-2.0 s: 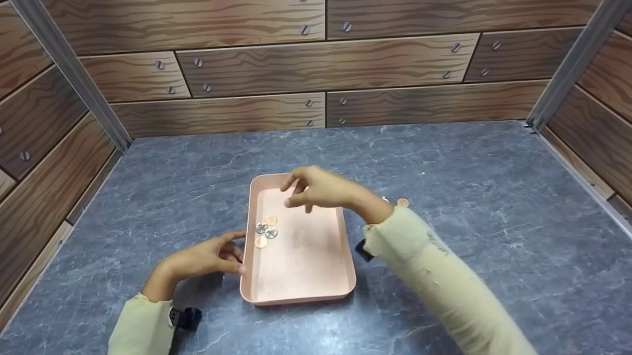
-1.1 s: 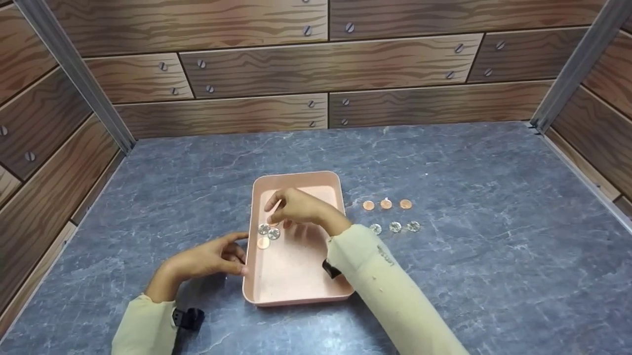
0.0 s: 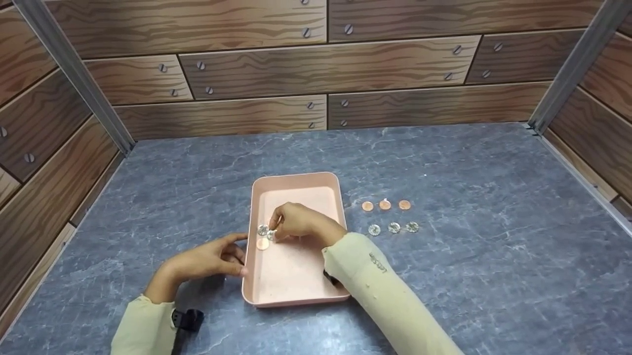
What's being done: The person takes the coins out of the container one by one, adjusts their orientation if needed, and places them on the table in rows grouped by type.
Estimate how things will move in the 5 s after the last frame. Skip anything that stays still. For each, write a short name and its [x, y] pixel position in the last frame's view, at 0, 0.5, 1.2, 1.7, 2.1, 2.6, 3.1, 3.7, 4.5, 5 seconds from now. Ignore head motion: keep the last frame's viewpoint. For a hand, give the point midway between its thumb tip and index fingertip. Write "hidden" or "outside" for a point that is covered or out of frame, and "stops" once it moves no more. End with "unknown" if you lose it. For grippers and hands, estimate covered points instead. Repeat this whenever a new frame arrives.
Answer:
silver coin: [272, 236] [272, 236] [273, 234] [273, 234] [269, 234] [271, 221] [291, 208] [331, 210] [399, 211] [422, 223]
right hand: [287, 238] [287, 239] [288, 237] [287, 237] [284, 236] [284, 225] [302, 213] [341, 213] [407, 215] [429, 225]

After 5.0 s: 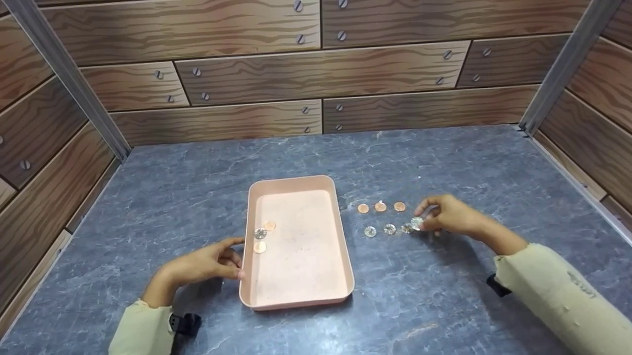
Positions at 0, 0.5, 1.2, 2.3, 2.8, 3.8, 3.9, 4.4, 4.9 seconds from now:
right hand: [423, 226] [431, 230] [432, 232] [414, 200] [357, 202] [284, 211] [282, 211] [273, 223] [272, 238]

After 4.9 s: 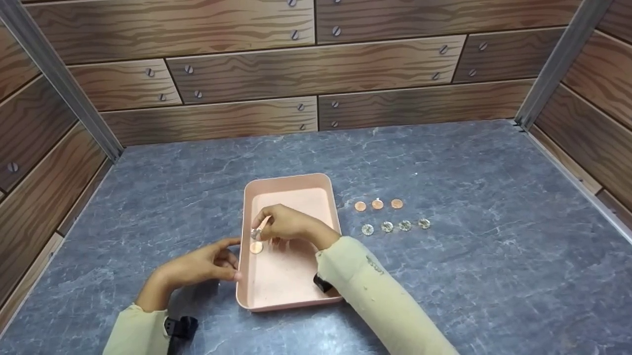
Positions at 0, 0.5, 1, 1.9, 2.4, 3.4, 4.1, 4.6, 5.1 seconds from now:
copper coin: [256, 248] [256, 248] [256, 248] [258, 248] [258, 251] [258, 252] [277, 215] [307, 204] [342, 197]
right hand: [269, 238] [268, 248] [269, 250] [273, 251] [271, 253] [269, 253] [290, 219] [318, 207] [351, 201]

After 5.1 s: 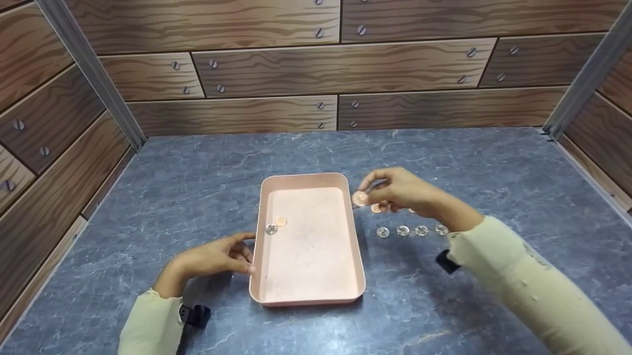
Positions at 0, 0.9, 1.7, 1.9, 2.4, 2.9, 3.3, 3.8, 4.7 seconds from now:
copper coin: [359, 198] [425, 203] [436, 211] stops
right hand: [368, 203] [433, 207] [444, 215] [443, 214] [441, 214] [441, 217] [440, 217] [439, 214] [443, 205]

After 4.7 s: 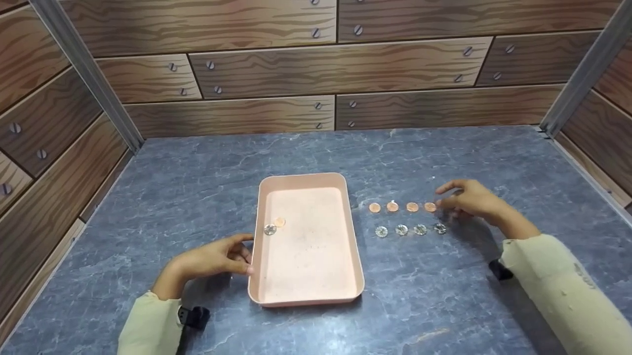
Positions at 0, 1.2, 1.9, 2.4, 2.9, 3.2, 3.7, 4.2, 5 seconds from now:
right hand: [441, 203] [338, 185] [297, 196] [289, 211] [288, 224] [289, 226] stops

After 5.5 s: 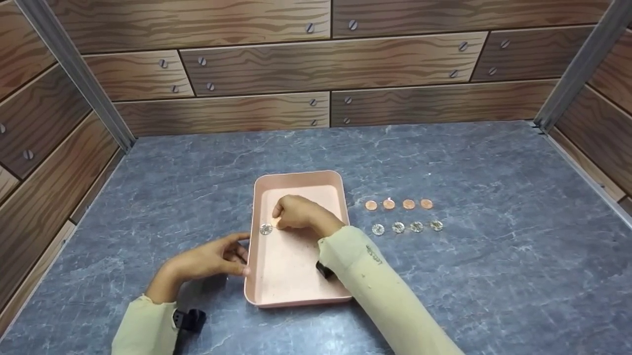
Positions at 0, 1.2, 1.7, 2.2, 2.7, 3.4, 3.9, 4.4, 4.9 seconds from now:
copper coin: [276, 222] [276, 222] [272, 228] [272, 227] [271, 228] [264, 223] [275, 198] [317, 171] [374, 176]
right hand: [290, 227] [290, 226] [290, 228] [286, 231] [282, 231] [278, 227] [287, 204] [325, 178] [381, 183]

